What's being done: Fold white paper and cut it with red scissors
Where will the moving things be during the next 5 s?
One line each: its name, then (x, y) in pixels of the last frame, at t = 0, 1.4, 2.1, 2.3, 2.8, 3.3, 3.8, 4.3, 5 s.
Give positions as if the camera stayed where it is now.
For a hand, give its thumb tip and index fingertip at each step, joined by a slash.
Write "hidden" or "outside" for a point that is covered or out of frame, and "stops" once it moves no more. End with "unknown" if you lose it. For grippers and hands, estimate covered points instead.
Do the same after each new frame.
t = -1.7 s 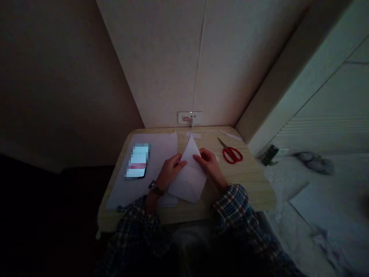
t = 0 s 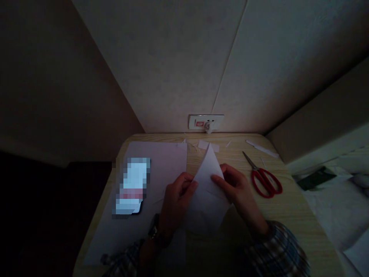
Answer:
folded white paper: (206, 197) (204, 196) (209, 202) (209, 203) (209, 203) (209, 204) (211, 211) (209, 214) (209, 206)
left hand: (198, 181)/(195, 187) (196, 178)/(194, 185) (200, 182)/(200, 189) (200, 182)/(199, 189) (200, 182)/(198, 190) (199, 183)/(199, 192) (202, 187)/(202, 196) (203, 187)/(202, 197) (200, 184)/(198, 193)
right hand: (211, 175)/(220, 182) (209, 173)/(213, 177) (213, 170)/(219, 178) (214, 170)/(219, 177) (213, 170)/(218, 178) (213, 171)/(215, 177) (221, 166)/(220, 171) (225, 165)/(222, 171) (216, 171)/(220, 181)

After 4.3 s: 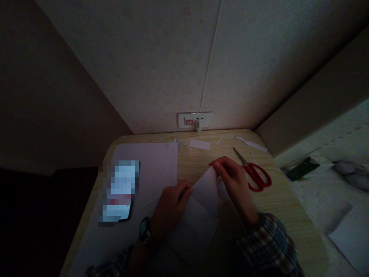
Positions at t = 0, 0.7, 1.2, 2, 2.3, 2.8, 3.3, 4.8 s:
folded white paper: (199, 214) (199, 206) (195, 199) (190, 190) (186, 188) (179, 196) hidden (241, 268)
left hand: (193, 187)/(193, 197) (189, 184)/(188, 194) (183, 181)/(183, 189) (175, 178)/(175, 182) (169, 178)/(169, 182) (133, 181)/(139, 185) unknown
right hand: (214, 163)/(211, 170) (205, 169)/(209, 179) (201, 171)/(203, 179) (203, 172)/(204, 181) (204, 177)/(205, 184) (228, 183)/(224, 189) unknown

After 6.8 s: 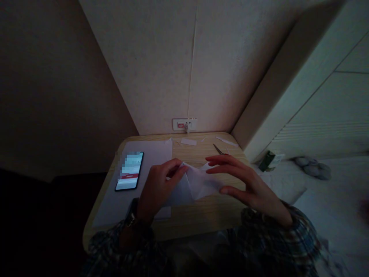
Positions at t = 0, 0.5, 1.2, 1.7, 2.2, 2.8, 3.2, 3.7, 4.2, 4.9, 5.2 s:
folded white paper: (196, 182) (198, 183) (194, 185) (193, 184) (190, 179) (192, 161) (193, 156) (191, 167) (190, 162) (188, 166) (188, 165)
left hand: (188, 168)/(185, 177) (195, 169)/(196, 172) (191, 160)/(192, 163) (190, 159)/(190, 162) (184, 153)/(183, 156) (174, 147)/(169, 149) (174, 148)/(170, 153) (189, 175)/(186, 167) (188, 165)/(184, 165) (188, 160)/(184, 162) (188, 159)/(184, 165)
right hand: (215, 192)/(205, 174) (196, 164)/(198, 167) (193, 161)/(198, 164) (191, 158)/(196, 164) (194, 160)/(197, 164) (220, 148)/(232, 130) (195, 162)/(198, 158) (201, 162)/(202, 166) (203, 161)/(207, 168) (199, 165)/(201, 169) (199, 166)/(201, 167)

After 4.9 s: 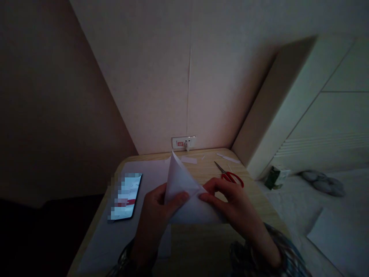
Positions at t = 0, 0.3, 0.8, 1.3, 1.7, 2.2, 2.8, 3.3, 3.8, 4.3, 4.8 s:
folded white paper: (188, 196) (188, 194) (187, 193) (189, 193) (190, 193) (193, 197) (201, 191) (192, 194) (191, 204) (189, 213) (182, 218)
left hand: (188, 190)/(184, 190) (187, 188)/(184, 194) (183, 184)/(181, 197) (190, 187)/(185, 189) (192, 186)/(185, 189) (196, 192)/(188, 186) (182, 199)/(178, 199) (185, 196)/(180, 195) (184, 197)/(180, 193) (184, 196)/(179, 192) (177, 186)/(174, 190)
right hand: (201, 194)/(203, 199) (200, 195)/(202, 197) (200, 197)/(203, 198) (200, 192)/(204, 197) (200, 193)/(205, 197) (198, 192)/(205, 199) (208, 183)/(214, 191) (198, 192)/(202, 201) (200, 197)/(204, 206) (198, 205)/(204, 214) (194, 211)/(200, 220)

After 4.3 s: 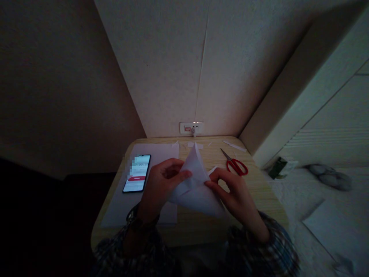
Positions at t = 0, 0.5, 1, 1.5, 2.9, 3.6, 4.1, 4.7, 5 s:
folded white paper: (196, 187) (190, 190) (189, 192) (215, 170) (206, 162) (217, 161) (205, 163) (208, 154) (211, 152)
left hand: (192, 172)/(188, 169) (186, 163)/(184, 167) (182, 155)/(181, 158) (169, 155)/(168, 156) (185, 165)/(185, 167) (191, 165)/(188, 168) (193, 173)/(191, 170) (197, 178)/(197, 176) (199, 181)/(199, 178)
right hand: (205, 181)/(210, 190) (201, 186)/(206, 194) (199, 186)/(205, 195) (223, 168)/(226, 174) (213, 163)/(216, 168) (227, 163)/(232, 170) (214, 168)/(220, 178) (215, 163)/(219, 173) (219, 162)/(221, 172)

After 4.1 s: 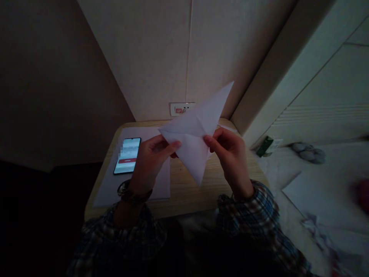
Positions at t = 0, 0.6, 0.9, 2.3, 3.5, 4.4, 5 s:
folded white paper: (195, 132) (198, 124) (201, 121) (213, 121) (189, 146) (187, 161) (179, 149)
left hand: (183, 143)/(181, 141) (188, 150)/(187, 148) (190, 153)/(190, 150) unknown
right hand: (204, 137)/(210, 146) (205, 133)/(209, 142) (209, 131)/(212, 141) (221, 130)/(224, 138) (198, 148)/(204, 157) (194, 154)/(197, 160) (199, 153)/(202, 161)

